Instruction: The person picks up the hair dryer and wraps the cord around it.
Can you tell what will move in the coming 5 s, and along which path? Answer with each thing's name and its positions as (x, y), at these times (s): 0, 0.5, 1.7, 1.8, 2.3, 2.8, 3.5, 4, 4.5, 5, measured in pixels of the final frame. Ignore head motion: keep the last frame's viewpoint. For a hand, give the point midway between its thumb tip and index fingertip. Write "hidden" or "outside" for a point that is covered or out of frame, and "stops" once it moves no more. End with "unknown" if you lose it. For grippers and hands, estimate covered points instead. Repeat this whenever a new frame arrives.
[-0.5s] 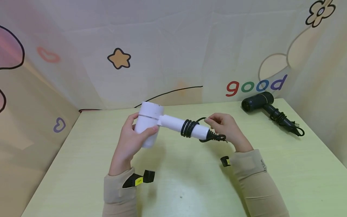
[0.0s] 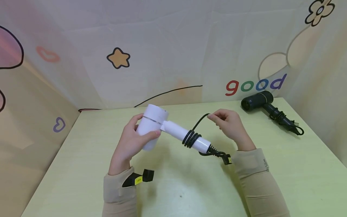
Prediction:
white hair dryer with black cord: (169, 128) (171, 132) (170, 118) (169, 116) (161, 111) (155, 109) (151, 107) (158, 109) (164, 115) (171, 125)
left hand: (157, 122) (159, 124) (155, 115) (154, 114) (147, 113) (141, 112) (138, 112) (145, 113) (152, 116) (159, 121)
right hand: (208, 117) (214, 116) (204, 128) (201, 131) (190, 139) (183, 146) (176, 141) (181, 138) (191, 129) (201, 117)

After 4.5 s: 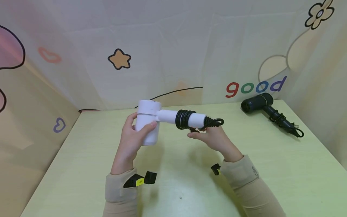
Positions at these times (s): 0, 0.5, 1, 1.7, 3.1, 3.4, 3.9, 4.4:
white hair dryer with black cord: (165, 116) (171, 127) (174, 133) (174, 134) (168, 129) (171, 130) (210, 115) hidden
left hand: (152, 117) (160, 122) (163, 126) (162, 125) (155, 128) (159, 127) (162, 118) unknown
right hand: (191, 130) (201, 118) (203, 117) (200, 123) (187, 128) (191, 130) (220, 124) unknown

